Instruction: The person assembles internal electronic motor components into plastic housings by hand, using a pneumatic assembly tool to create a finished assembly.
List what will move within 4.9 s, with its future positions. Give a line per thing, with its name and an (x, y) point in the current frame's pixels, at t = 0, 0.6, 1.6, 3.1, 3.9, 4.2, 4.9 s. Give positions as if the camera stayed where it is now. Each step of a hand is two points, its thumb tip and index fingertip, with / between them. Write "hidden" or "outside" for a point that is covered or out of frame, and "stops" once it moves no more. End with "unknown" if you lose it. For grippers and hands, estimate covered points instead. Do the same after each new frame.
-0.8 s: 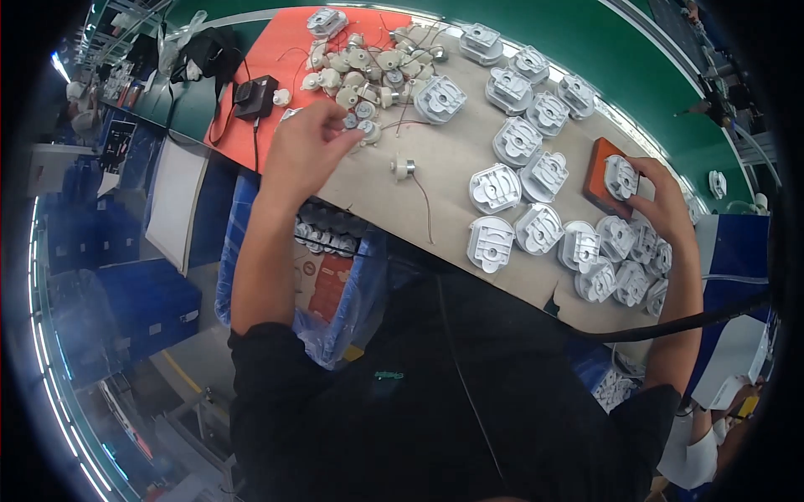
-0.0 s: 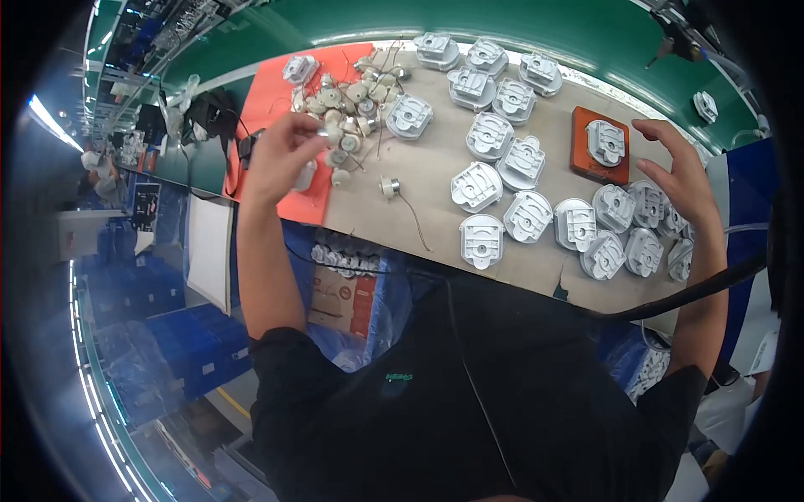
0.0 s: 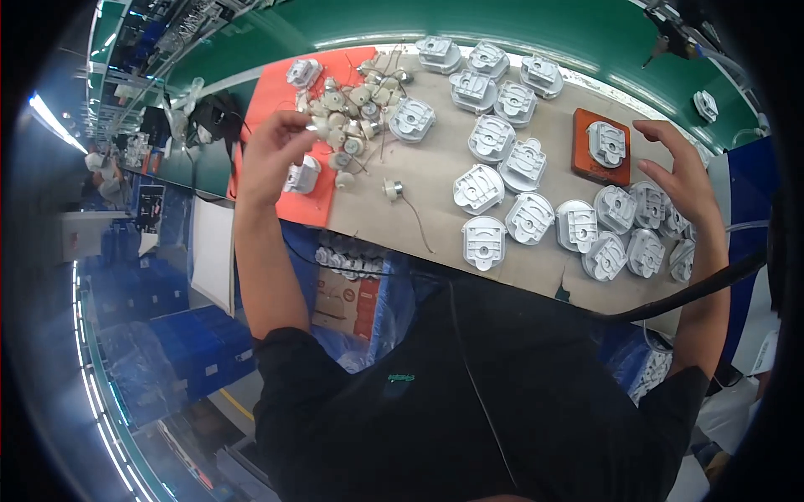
small round motor with wire: (317, 128) (574, 95) (603, 126) (609, 133) stops
black pneumatic screwdriver: (675, 38) (675, 38) (675, 38) (670, 103) (690, 105) (651, 80) (640, 80)
left hand: (317, 140)/(315, 126) (564, 97)/(576, 78) (603, 138)/(613, 126) (603, 143)/(613, 125) (601, 152)/(610, 115) (594, 153)/(598, 125) (596, 149)/(600, 118)
right hand: (645, 165)/(639, 122) (622, 155)/(621, 113) (665, 119)/(672, 107) unknown

